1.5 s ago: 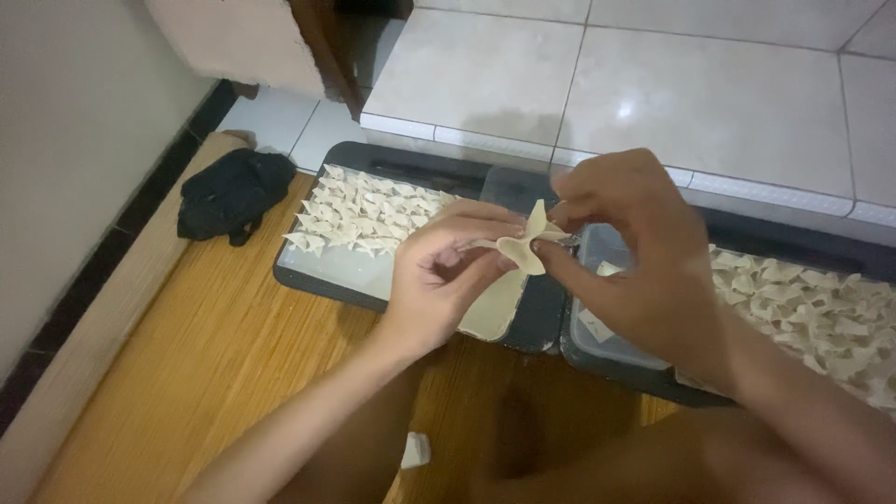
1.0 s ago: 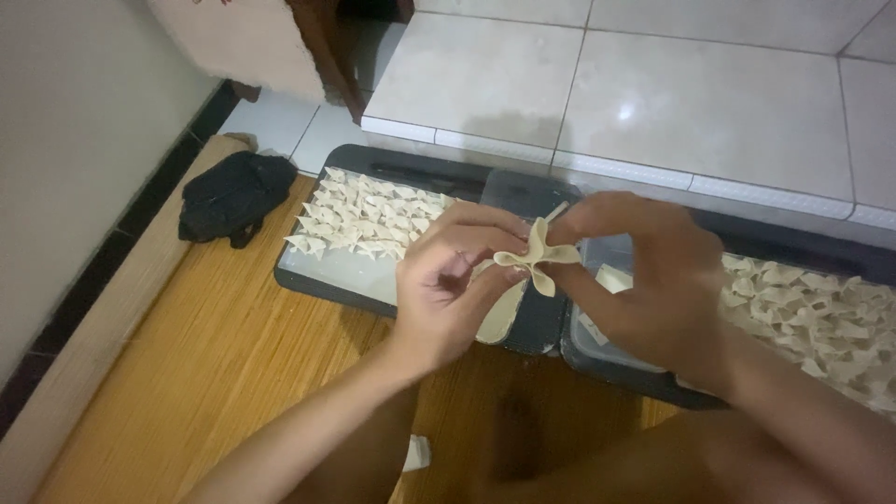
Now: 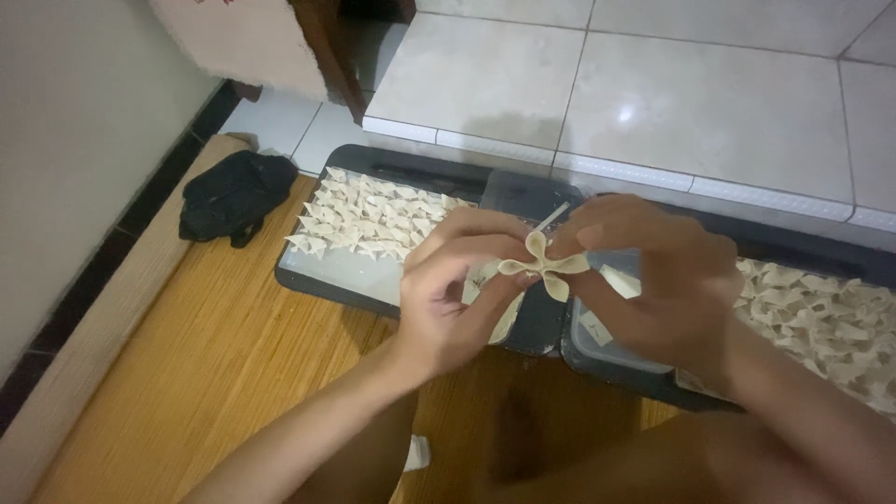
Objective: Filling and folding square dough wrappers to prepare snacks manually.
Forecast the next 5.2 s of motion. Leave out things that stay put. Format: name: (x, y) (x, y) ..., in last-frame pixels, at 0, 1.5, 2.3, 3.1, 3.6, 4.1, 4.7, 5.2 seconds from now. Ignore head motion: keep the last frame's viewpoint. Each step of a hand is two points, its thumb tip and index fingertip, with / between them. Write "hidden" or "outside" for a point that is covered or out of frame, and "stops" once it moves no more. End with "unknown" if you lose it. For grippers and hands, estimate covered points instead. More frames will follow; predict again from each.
flower-shaped folded dumpling: (542, 265) (541, 256) (536, 262) (541, 270) (536, 264) (512, 235) (354, 242) (344, 251)
left hand: (531, 266)/(528, 253) (521, 257)/(500, 242) (515, 265)/(488, 252) (518, 266)/(491, 240) (519, 265)/(495, 238) (266, 196)/(185, 171) (55, 290)/outside (71, 292)/outside
right hand: (547, 271)/(575, 241) (542, 250)/(544, 237) (539, 255)/(547, 251) (542, 265)/(545, 252) (538, 265)/(538, 249) (522, 240)/(526, 224) (347, 249)/(345, 242) (343, 253)/(343, 244)

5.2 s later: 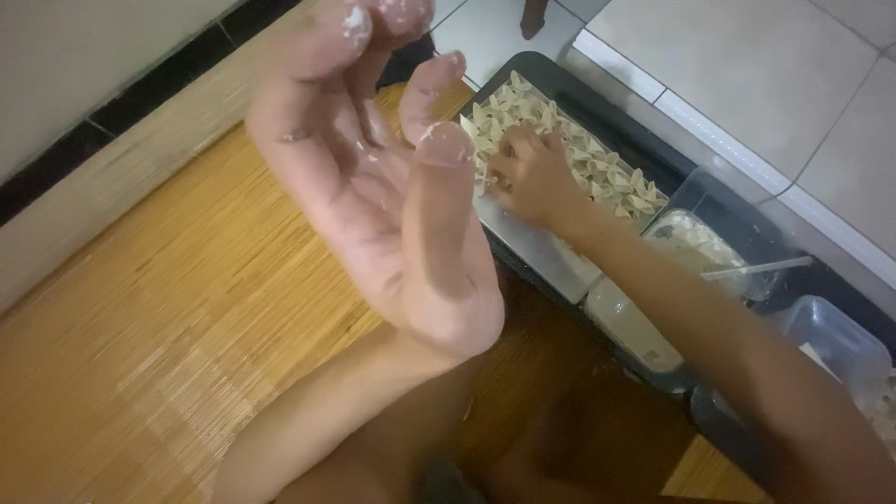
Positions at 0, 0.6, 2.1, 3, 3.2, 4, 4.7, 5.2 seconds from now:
square dough wrapper: (818, 361) (818, 361) (798, 373) (732, 276) (700, 257) (633, 247) (621, 245) (624, 241)
metal fork: (735, 272) (735, 272) (735, 272) (735, 272) (735, 272) (736, 258) (709, 265) (732, 272)
left hand: (437, 158)/(342, 90) (507, 134)/(419, 45) outside (721, 287)/(734, 252) (690, 266)/(696, 233) (623, 256)/(629, 233) (619, 248)/(610, 226) (624, 244)/(611, 220)
right hand: (491, 181)/(495, 171) (498, 163)/(506, 178) (813, 402)/(809, 356) (734, 287)/(755, 257) (750, 258)/(759, 236) (769, 284)/(784, 262) (739, 273)/(736, 287) (783, 274)/(770, 284)

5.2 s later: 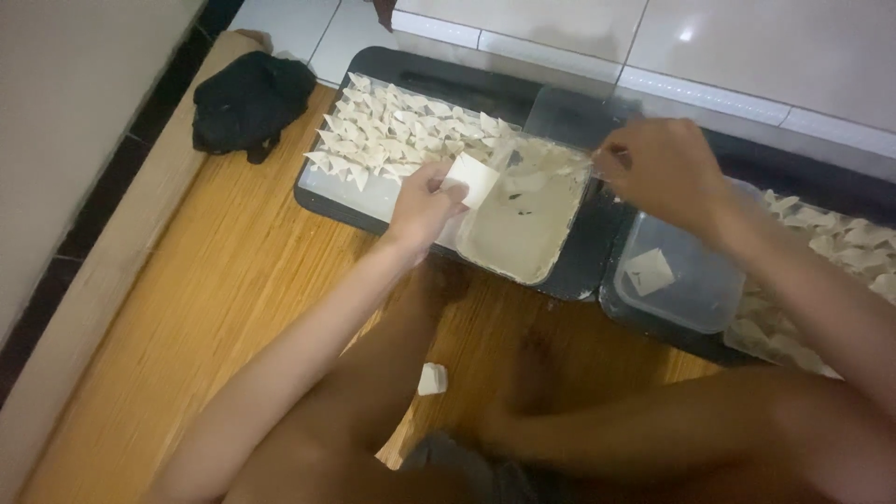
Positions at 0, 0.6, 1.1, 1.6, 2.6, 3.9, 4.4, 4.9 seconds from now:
square dough wrapper: (470, 181) (485, 155) (491, 145) (489, 139) (471, 163) (470, 176) (484, 168) (486, 154)
metal fork: (563, 171) (566, 131) (562, 140) (568, 145) (556, 171) (568, 167) (569, 140) (562, 150)
left hand: (465, 184)/(460, 166) (465, 168)/(478, 150) (466, 163)/(475, 136) (462, 153)/(467, 123) (451, 174)/(449, 147) (458, 185)/(455, 162) (465, 178)/(467, 149) (468, 169)/(469, 132)
right hand: (606, 154)/(607, 167) (621, 126)/(604, 132) (609, 145)/(601, 139) (608, 145)/(599, 153) (583, 169)/(597, 174) (605, 161)/(609, 165) (616, 139)/(608, 132) (595, 157)/(592, 147)

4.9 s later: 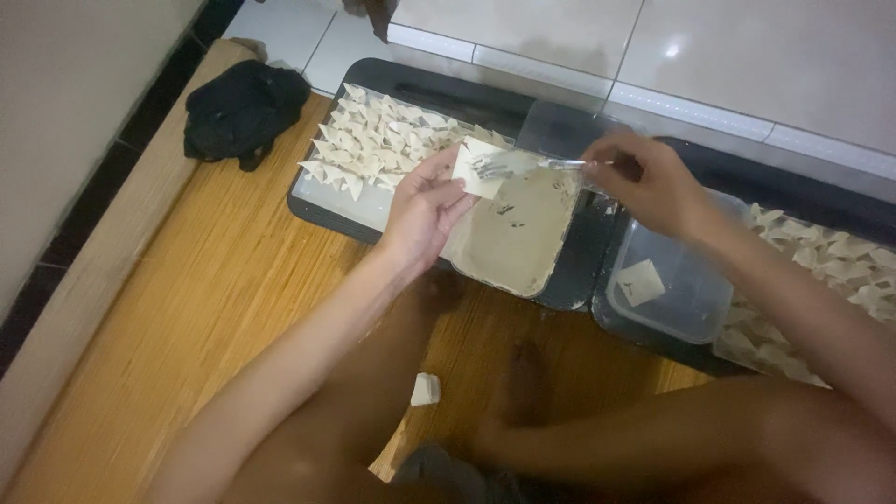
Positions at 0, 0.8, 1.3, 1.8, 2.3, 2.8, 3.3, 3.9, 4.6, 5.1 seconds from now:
square dough wrapper: (480, 167) (479, 156) (486, 175) (470, 139) (476, 129) (526, 140) (562, 145) (574, 163) (564, 177) (569, 169)
metal fork: (554, 164) (576, 143) (585, 152) (608, 113) (570, 198) (658, 175) stops
left hand: (462, 181)/(463, 144) (465, 180)/(460, 129) (474, 158)/(484, 150) (445, 131)/(457, 133) (443, 139)/(446, 105) (512, 183)/(501, 109) (556, 182)/(527, 120) (547, 195)/(546, 109) (553, 192)/(536, 141) (563, 191)/(545, 131)
right hand: (586, 170)/(583, 161) (618, 139)/(608, 145) (630, 143)/(621, 145) (654, 116)/(644, 115) (587, 195)/(586, 186) (557, 153)/(550, 123) (590, 146)/(577, 128) (605, 153)/(585, 128) (602, 196)/(571, 145) (580, 180)/(565, 144)

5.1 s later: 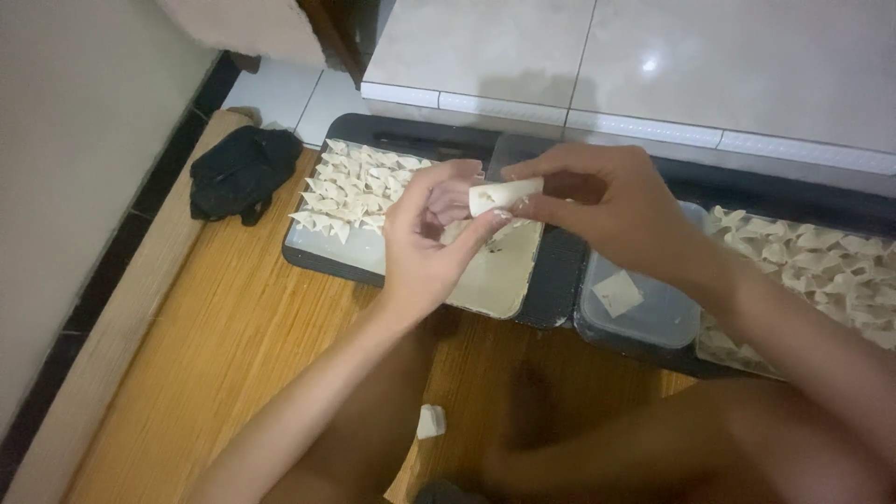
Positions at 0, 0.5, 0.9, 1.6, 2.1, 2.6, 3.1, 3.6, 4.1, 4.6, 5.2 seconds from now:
square dough wrapper: (505, 197) (510, 191) (510, 189) (516, 187) (513, 191) (506, 196) (502, 202) (500, 204) (506, 210) (511, 208) (523, 224)
left hand: (504, 217)/(478, 168) (503, 206)/(483, 160) (500, 201)/(480, 156) (491, 195)/(505, 183) (489, 191)/(507, 187) (494, 202)/(500, 185) (499, 205)/(500, 191) (490, 205)/(487, 189) (502, 211)/(497, 200) (500, 212)/(491, 204) (503, 213)/(508, 205)
right hand: (516, 206)/(500, 176) (512, 200)/(504, 177) (514, 194)/(503, 175) (534, 171)/(520, 162) (534, 176)/(527, 177) (520, 194)/(522, 201) (517, 211)/(517, 195) (530, 199)/(538, 186) (527, 203)/(535, 189) (523, 224)/(516, 199) (531, 229)/(540, 220)

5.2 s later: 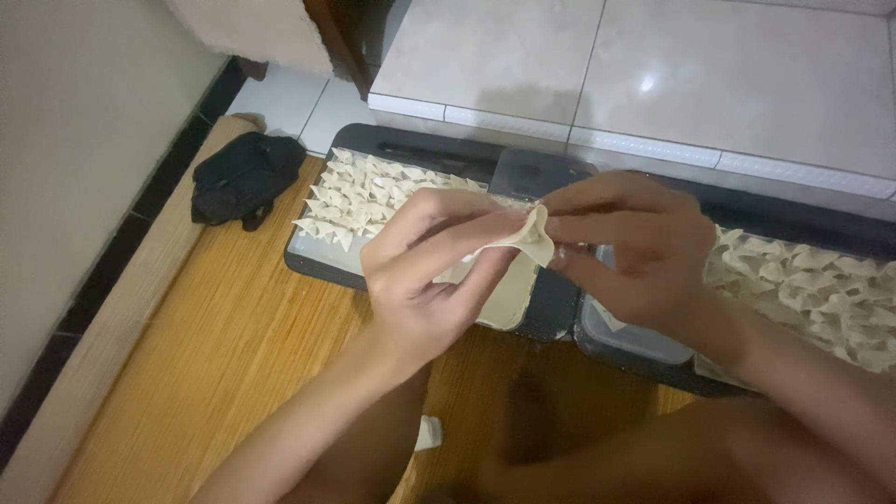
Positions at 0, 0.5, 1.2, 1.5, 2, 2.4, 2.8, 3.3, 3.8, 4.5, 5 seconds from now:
square dough wrapper: (532, 237) (542, 242) (545, 243) (537, 228) (517, 213) (524, 205) (524, 205) (519, 214) (526, 222) (521, 207) (522, 215)
left hand: (513, 226)/(520, 218) (533, 235)/(538, 219) (534, 243)/(537, 229) (526, 234)/(507, 204) (493, 220)/(481, 220) (490, 224)/(483, 204) (504, 223)/(503, 196) (499, 223)/(501, 216) (503, 225)/(513, 230) (475, 220)/(510, 203) (488, 229)/(515, 211)
right hand: (538, 242)/(548, 233) (548, 225)/(553, 237) (551, 227)/(551, 241) (523, 246)/(536, 205) (526, 224)/(547, 210) (538, 209)/(555, 192) (524, 210)/(538, 205) (529, 217)/(536, 204) (538, 216)/(543, 219) (545, 204)/(553, 201) (547, 204)/(543, 212)

